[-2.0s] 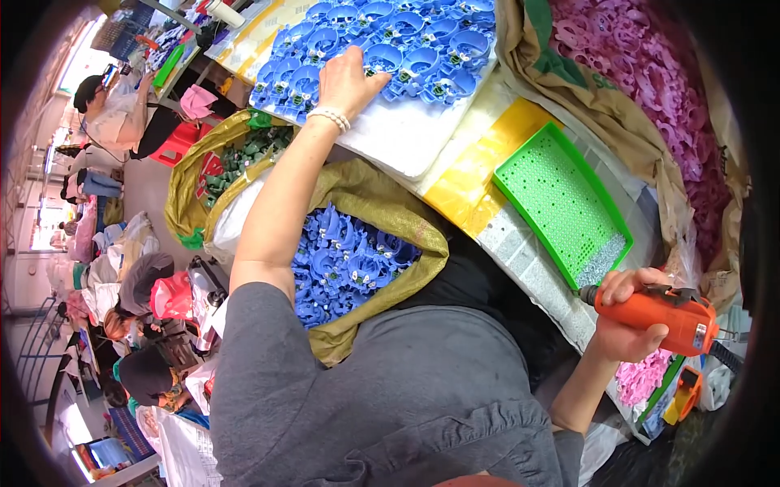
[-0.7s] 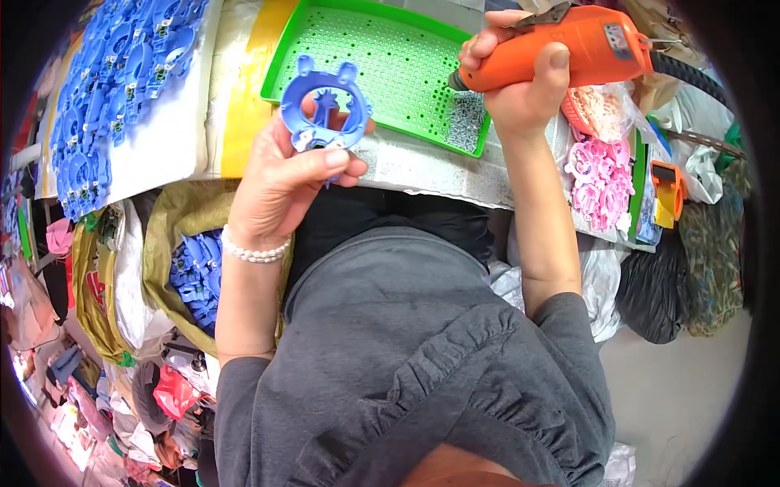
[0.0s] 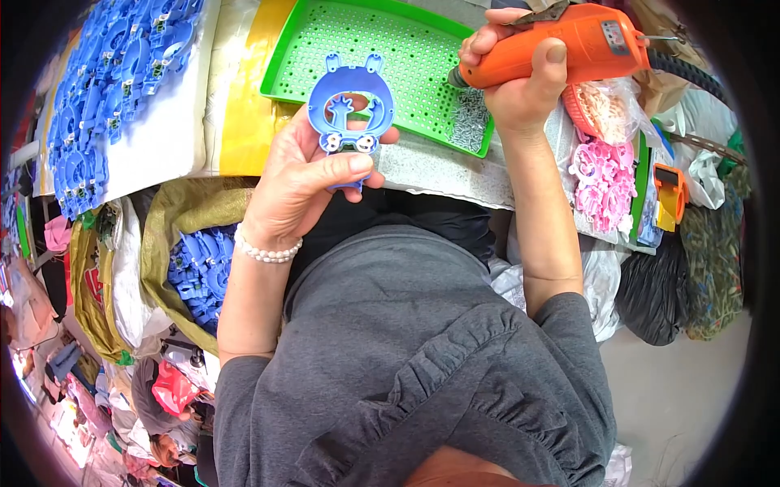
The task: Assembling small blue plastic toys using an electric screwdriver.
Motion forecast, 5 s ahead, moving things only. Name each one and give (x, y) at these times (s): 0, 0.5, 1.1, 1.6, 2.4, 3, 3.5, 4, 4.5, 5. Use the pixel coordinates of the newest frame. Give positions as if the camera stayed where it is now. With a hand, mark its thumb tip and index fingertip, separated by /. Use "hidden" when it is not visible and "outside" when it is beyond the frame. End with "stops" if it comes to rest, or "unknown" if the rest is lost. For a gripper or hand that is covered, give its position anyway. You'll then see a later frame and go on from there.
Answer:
orange electric screwdriver: (555, 50) (588, 71) (583, 160) (575, 149) (573, 104) (559, 100) (560, 98) (614, 149) (569, 179) (551, 197)
blue plastic toy shell with ears: (350, 116) (362, 111) (385, 109) (393, 109) (360, 82) (362, 92) (364, 94) (396, 103) (420, 109) (417, 112)
left hand: (370, 154)/(369, 105) (385, 151)/(370, 102) (410, 148)/(388, 106) (420, 153)/(395, 111) (392, 96)/(379, 76) (389, 103)/(378, 86) (388, 113)/(377, 86) (414, 140)/(403, 97) (436, 151)/(417, 105) (435, 145)/(414, 109)
right hand: (565, 49)/(497, 14) (634, 106)/(536, 14) (686, 324)/(565, 48) (662, 300)/(516, 71) (635, 165)/(508, 45) (578, 115)/(492, 53) (581, 113)/(497, 55) (705, 280)/(615, 60) (684, 375)/(548, 21) (633, 375)/(460, 162)

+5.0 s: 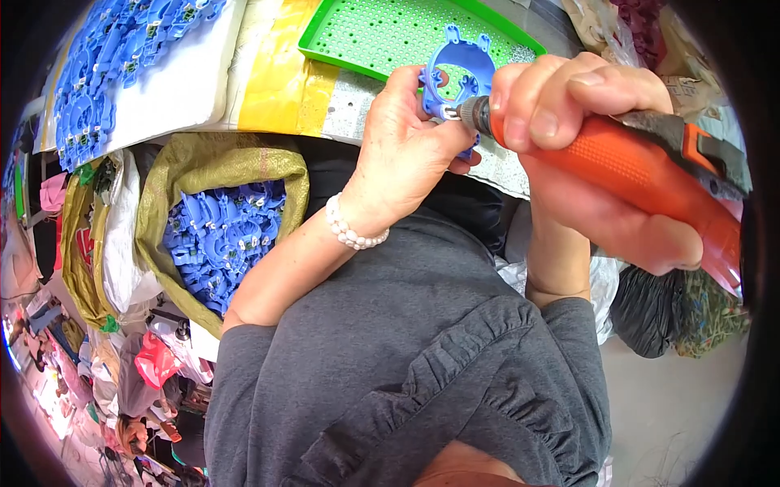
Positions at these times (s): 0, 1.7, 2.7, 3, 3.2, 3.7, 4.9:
orange electric screwdriver: (622, 164) (610, 151) (595, 141) (604, 153) (601, 152) (604, 130) (608, 125)
blue plastic toy shell with ears: hidden hidden (239, 198) (228, 203) (195, 176) (205, 139) hidden
left hand: (474, 122)/(454, 86) (245, 160)/(231, 166) (254, 218)/(253, 201) (238, 210)/(232, 201) (204, 184)/(193, 175) (220, 144)/(212, 146) (201, 212)/(191, 213)
right hand: (666, 348)/(579, 106) (692, 228)/(601, 74) (680, 200)/(583, 65) (679, 208)/(591, 77) (675, 205)/(582, 75) (634, 157)/(551, 67) (638, 144)/(561, 62)

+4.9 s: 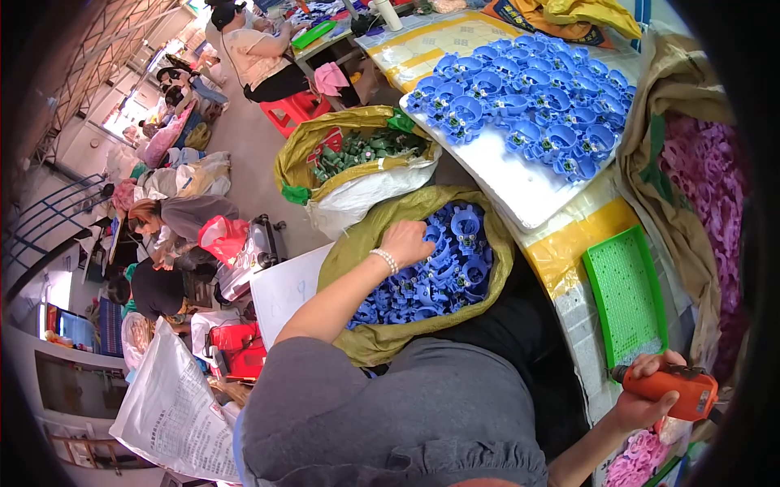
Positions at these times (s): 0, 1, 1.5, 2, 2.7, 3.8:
orange electric screwdriver: (668, 387) (669, 381) (668, 385) (668, 386) (668, 391) (688, 342)
blue plastic toy shell with ears: (522, 136) (522, 136) (522, 136) (522, 136) (530, 128) (580, 312)
left hand: (430, 244)/(420, 236) (452, 226)/(450, 219) (510, 223)/(509, 202) (543, 147)/(538, 126) (550, 148)/(543, 115) (588, 336)/(594, 324)
right hand: (675, 398)/(670, 349) (676, 392)/(670, 343) (674, 400)/(666, 347) (675, 400)/(667, 350) (672, 400)/(665, 354) (692, 331)/(687, 317)

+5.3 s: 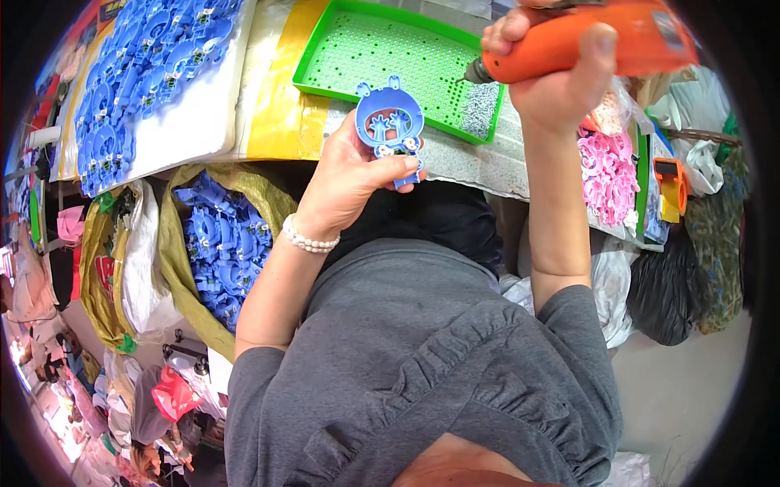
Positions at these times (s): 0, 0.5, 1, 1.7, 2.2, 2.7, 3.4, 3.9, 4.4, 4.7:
orange electric screwdriver: (583, 43) (582, 104) (571, 95) (590, 94) (541, 66) (539, 68) (588, 103) (558, 113) (559, 148) (597, 144)
blue plastic toy shell with ears: (390, 129) (387, 113) (395, 112) (392, 98) (390, 95) (390, 99) (413, 102) (427, 104) (421, 107) (412, 94)
left hand: (415, 159)/(404, 119) (420, 143)/(401, 103) (428, 144)/(409, 97) (420, 128)/(398, 88) (417, 122)/(395, 80) (417, 128)/(395, 82) (435, 135)/(417, 91) (444, 140)/(425, 106) (449, 139)/(427, 106) (435, 128)/(412, 86)
right hand: (609, 46)/(553, 8) (683, 206)/(527, 27) (663, 177)/(501, 24) (666, 155)/(524, 15) (545, 70)/(477, 43) (542, 70)/(478, 45) (696, 229)/(577, 22) (690, 271)/(512, 6) (650, 292)/(490, 101) (689, 301)/(596, 47)

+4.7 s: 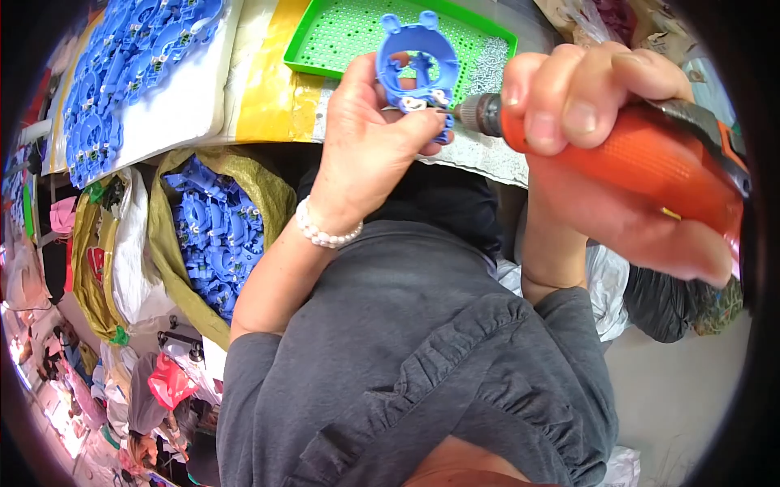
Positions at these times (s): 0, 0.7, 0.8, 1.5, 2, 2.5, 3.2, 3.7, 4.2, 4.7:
orange electric screwdriver: (628, 144) (584, 78) (585, 76) (589, 77) (572, 69) (595, 74) (572, 24) (542, 8) (541, 7) (572, 13)
blue plastic toy shell with ears: (418, 73) (191, 190) (186, 185) hidden hidden hidden hidden hidden hidden hidden
blue plastic toy shell with ears: hidden hidden hidden (74, 149) (80, 154) (104, 143) (364, 85) (369, 80) (380, 71) (380, 75)
left hand: (442, 110)/(418, 65) (213, 194)/(164, 189) (204, 192)/(154, 193) (77, 131)/(75, 131) (104, 134)/(98, 141) (99, 135)/(99, 132) (356, 91)/(378, 75) (359, 79)/(385, 63) (390, 98)/(390, 65) (405, 106)/(394, 64)
right hand: (698, 316)/(645, 43) (653, 116)/(552, 25) (645, 110)/(546, 24) (614, 90)/(540, 33) (598, 78)/(524, 29) (610, 81)/(543, 34) (608, 60)/(558, 2) (549, 0)/outside outside (619, 31)/outside

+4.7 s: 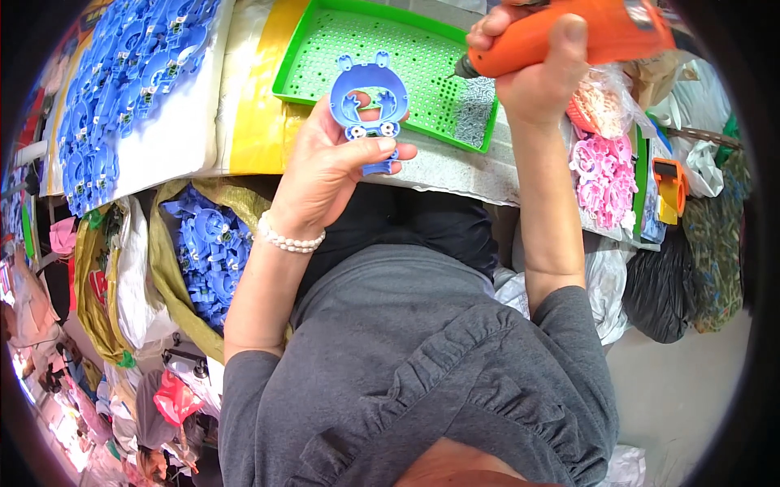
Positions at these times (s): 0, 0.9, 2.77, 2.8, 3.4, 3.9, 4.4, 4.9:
orange electric screwdriver: (567, 34) (582, 129) (540, 70) (540, 70) (604, 110) (593, 183) (567, 214) (594, 210)
blue plastic toy shell with ears: (369, 107) (387, 114) (371, 101) (371, 101) (398, 115) (415, 126) (411, 133) (346, 126)
left hand: (395, 140)/(384, 93) (417, 146)/(392, 99) (401, 128)/(380, 89) (401, 129)/(380, 90) (421, 146)/(396, 104) (441, 164)/(416, 114) (445, 166)/(415, 125) (377, 164)/(339, 118)
right hand: (616, 51)/outside (675, 239)/(511, 37) (535, 71)/(473, 45) (535, 71)/(473, 46) (677, 179)/(560, 36) (686, 295)/(559, 61) (640, 313)/(507, 132) (676, 301)/(598, 136)

